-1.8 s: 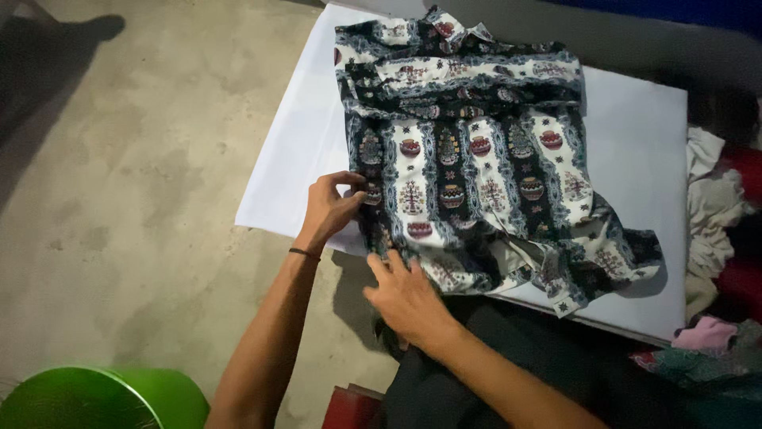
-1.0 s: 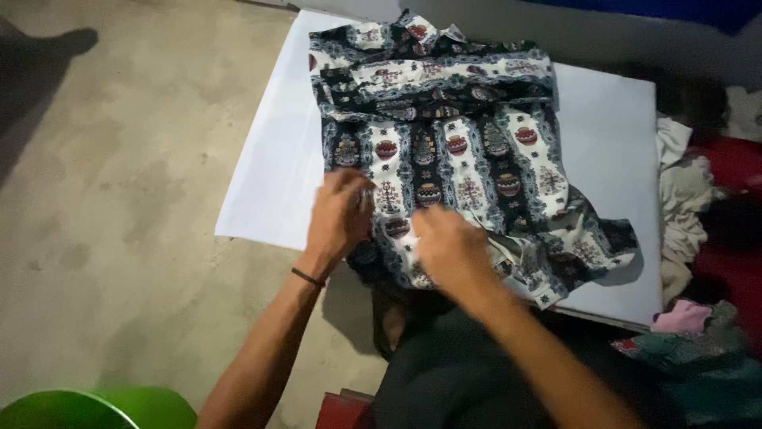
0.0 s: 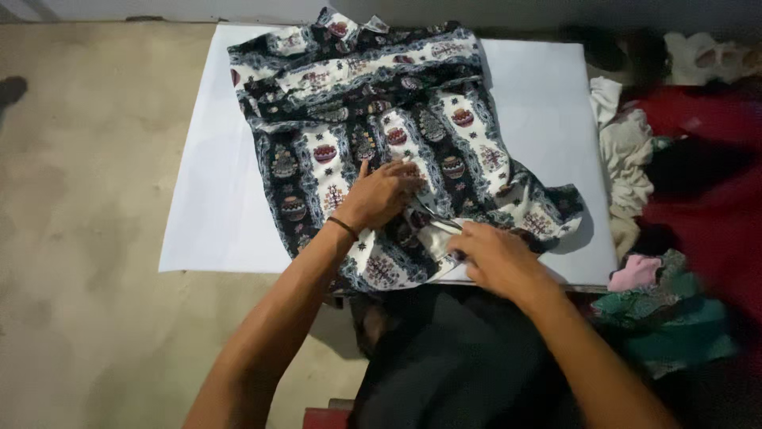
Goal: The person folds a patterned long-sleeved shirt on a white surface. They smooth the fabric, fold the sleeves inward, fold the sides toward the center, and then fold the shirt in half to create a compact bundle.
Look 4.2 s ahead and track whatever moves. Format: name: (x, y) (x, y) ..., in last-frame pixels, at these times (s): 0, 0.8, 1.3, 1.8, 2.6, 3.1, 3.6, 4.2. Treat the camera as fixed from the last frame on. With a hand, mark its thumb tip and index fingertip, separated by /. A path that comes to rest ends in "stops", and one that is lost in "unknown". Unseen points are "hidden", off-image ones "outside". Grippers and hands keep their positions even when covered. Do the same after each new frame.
left hand: (406, 197)/(422, 182) (392, 191)/(403, 177) (392, 195)/(396, 170) (417, 256)/(423, 231) (449, 229)/(456, 210) (442, 187)/(436, 187) (474, 196)/(497, 172) (486, 238)/(497, 217)
right hand: (470, 258)/(457, 243) (449, 268)/(441, 258) (450, 298)/(449, 292) (470, 284)/(475, 250) (571, 225)/(568, 205) (551, 212)/(557, 200) (522, 226)/(532, 213) (556, 249)/(569, 221)

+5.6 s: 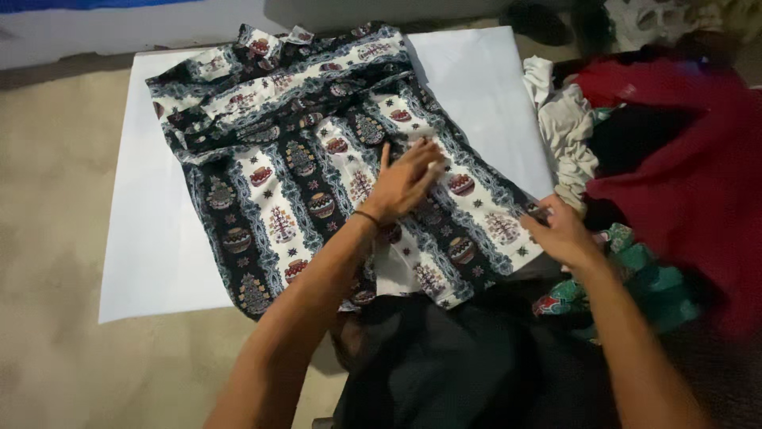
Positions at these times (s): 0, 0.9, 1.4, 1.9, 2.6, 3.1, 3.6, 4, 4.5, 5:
left hand: (437, 169)/(440, 149) (347, 250)/(363, 214) (350, 248)/(363, 215) (343, 251)/(363, 217) (369, 275)/(370, 261) (367, 287)/(376, 274) (377, 285)/(374, 277) (395, 260)/(388, 276) (390, 254)/(384, 268) (400, 271)/(385, 283)
right hand: (514, 222)/(530, 212) (347, 261)/(359, 263) (367, 268)/(379, 256) (399, 273)/(399, 252) (399, 321)/(394, 303) (402, 287)/(408, 272) (430, 264)/(422, 257) (411, 273)/(409, 263) (407, 275)/(410, 266) (413, 266)/(418, 259)

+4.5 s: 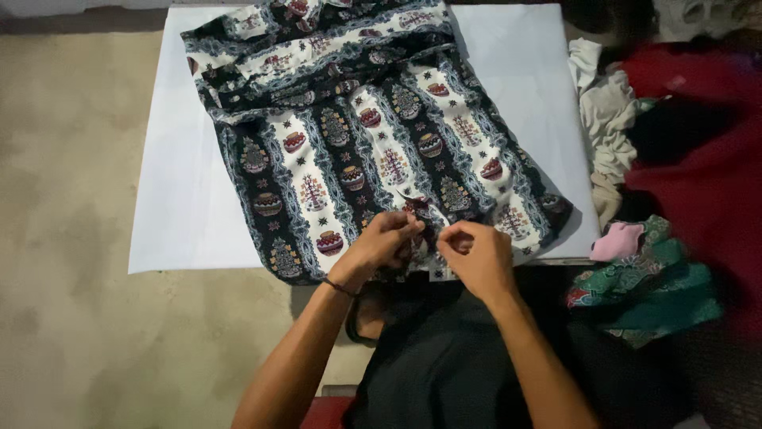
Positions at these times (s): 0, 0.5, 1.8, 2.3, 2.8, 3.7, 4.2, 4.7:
black and white patterned long-sleeved shirt: (367, 141) (368, 140) (367, 139) (367, 140) (370, 141) (375, 139) (382, 132) (387, 137)
left hand: (423, 223)/(415, 236) (432, 240)/(416, 251) (428, 222)/(417, 237) (417, 201)/(413, 212) (390, 241)/(392, 227) (274, 174)/(277, 154) (250, 96)/(246, 71) (223, 44)/(223, 35)
right hand: (439, 244)/(443, 236) (445, 236)/(451, 230) (438, 265)/(446, 241) (435, 279)/(441, 255) (439, 245)/(439, 235) (318, 267)/(304, 256) (258, 267)/(263, 255) (301, 261)/(305, 253)

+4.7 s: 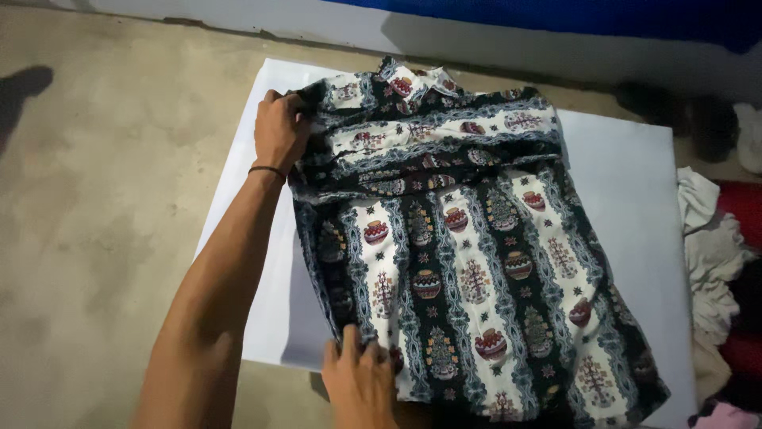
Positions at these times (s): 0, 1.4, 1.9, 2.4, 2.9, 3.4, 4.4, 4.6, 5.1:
black and white patterned long-sleeved shirt: (460, 243) (488, 247) (489, 246) (482, 245) (489, 243) (486, 243) (484, 240) (476, 238) (480, 244)
left hand: (305, 116)/(306, 106) (403, 81)/(403, 78) (395, 101)/(386, 78) (412, 125)/(403, 98) (365, 115)/(353, 84) (416, 110)/(404, 89) (450, 186)/(437, 145) (428, 268)/(426, 231) (401, 381)/(387, 356)
right hand: (340, 365)/(345, 353) (444, 423)/(431, 410) (457, 426)/(450, 396) (438, 426)/(432, 396) (389, 422)/(375, 411) outside/(428, 400) (464, 411)/(486, 377) (454, 396)/(478, 362) (433, 342)/(452, 315)

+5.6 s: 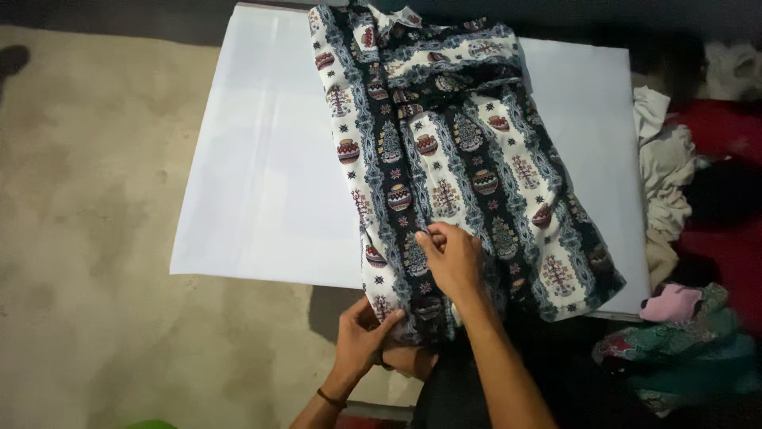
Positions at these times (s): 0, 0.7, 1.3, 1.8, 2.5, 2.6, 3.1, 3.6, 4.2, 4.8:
black and white patterned long-sleeved shirt: (452, 167) (458, 172) (457, 169) (453, 162) (430, 163) (422, 163) (411, 168) (412, 163) (412, 163) (457, 171)
left hand: (398, 313)/(394, 304) (393, 338)/(395, 333) (383, 286)/(376, 287) (511, 74)/(524, 59) (498, 20)/(489, 11) (474, 12)/(466, 8) (410, 39)/(406, 24) (410, 40)/(406, 8) (447, 109)/(448, 73) (437, 117)/(418, 71)
right hand: (417, 236)/(429, 235) (414, 236)/(433, 233) (422, 239)/(433, 234) (532, 212)/(557, 177) (514, 284)/(514, 245) (496, 295)/(491, 259) (476, 311)/(467, 288) (478, 307)/(480, 305) (515, 304)/(535, 285) (542, 187)/(560, 152)

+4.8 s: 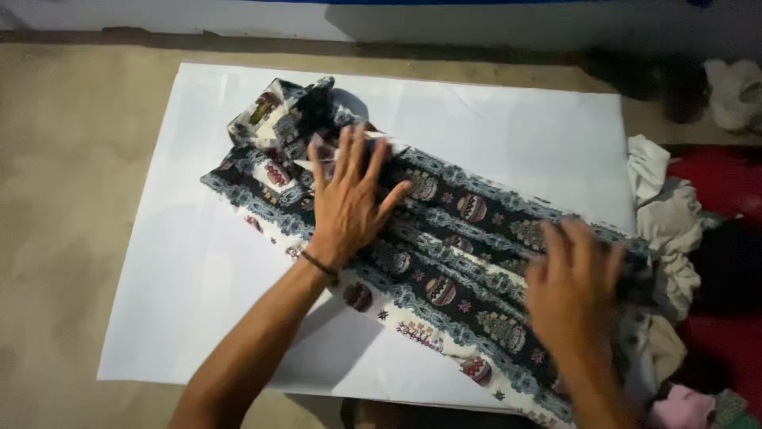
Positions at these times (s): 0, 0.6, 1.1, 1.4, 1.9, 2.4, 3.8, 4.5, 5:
black and white patterned long-sleeved shirt: (433, 248) (436, 239) (434, 235) (435, 238) (434, 238) (438, 236) (437, 226) (433, 229) (426, 225)
left hand: (407, 189)/(384, 137) (401, 189)/(388, 145) (365, 227)/(367, 204) (341, 223)/(344, 200) (321, 192)/(330, 176) (330, 186)/(333, 166) (465, 232)/(473, 202) (563, 272)/(573, 254) (550, 254)/(567, 227)
right hand: (531, 264)/(549, 226) (468, 268)/(481, 223) (480, 272)/(492, 260) (504, 271)/(524, 266) (546, 287)/(557, 292) (586, 269)/(623, 269) (535, 259)/(544, 233) (592, 280)/(601, 272) (619, 265)/(668, 250)

